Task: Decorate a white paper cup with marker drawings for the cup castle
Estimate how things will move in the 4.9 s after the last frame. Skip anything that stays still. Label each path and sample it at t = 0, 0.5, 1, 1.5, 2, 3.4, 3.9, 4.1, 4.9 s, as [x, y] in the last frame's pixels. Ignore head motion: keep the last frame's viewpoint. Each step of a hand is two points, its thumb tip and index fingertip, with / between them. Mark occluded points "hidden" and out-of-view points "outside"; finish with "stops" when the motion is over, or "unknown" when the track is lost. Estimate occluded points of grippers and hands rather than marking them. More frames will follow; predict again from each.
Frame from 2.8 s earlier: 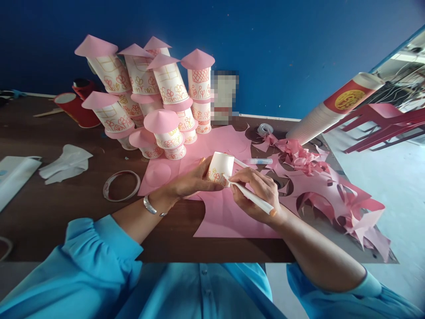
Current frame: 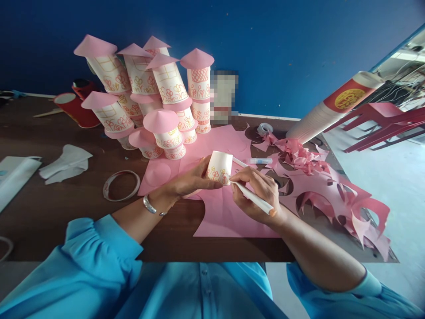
white marker with orange end: [252, 198] [268, 192] [258, 189] [258, 194] [255, 196] stops
left hand: [227, 185]/[232, 159] [226, 186]/[232, 157] [225, 176]/[231, 156] [227, 184]/[231, 159] [228, 184]/[232, 160] unknown
right hand: [236, 180]/[232, 185] [245, 177]/[243, 177] [240, 175]/[237, 176] [238, 179]/[235, 181] stops

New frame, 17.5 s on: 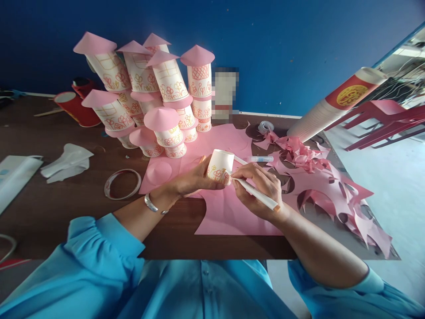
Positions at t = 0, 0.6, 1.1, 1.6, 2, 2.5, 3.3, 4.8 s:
white marker with orange end: [256, 193] [255, 193] [256, 193] [254, 194] [264, 191] [255, 194] stops

